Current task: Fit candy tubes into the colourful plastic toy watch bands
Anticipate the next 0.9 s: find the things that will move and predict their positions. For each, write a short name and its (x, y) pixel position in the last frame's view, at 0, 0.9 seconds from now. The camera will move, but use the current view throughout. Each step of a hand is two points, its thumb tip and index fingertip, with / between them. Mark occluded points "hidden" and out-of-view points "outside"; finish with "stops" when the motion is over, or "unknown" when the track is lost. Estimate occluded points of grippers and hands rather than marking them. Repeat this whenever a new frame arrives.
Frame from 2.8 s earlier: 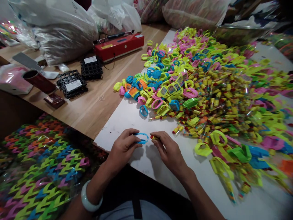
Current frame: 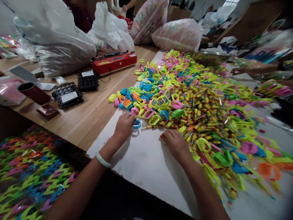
blue toy watch band: (136, 124) (136, 150)
yellow and red candy tube: (163, 139) (144, 148)
left hand: (135, 122)/(136, 122) (134, 146)/(136, 146)
right hand: (165, 137)/(162, 137) (148, 152)/(141, 146)

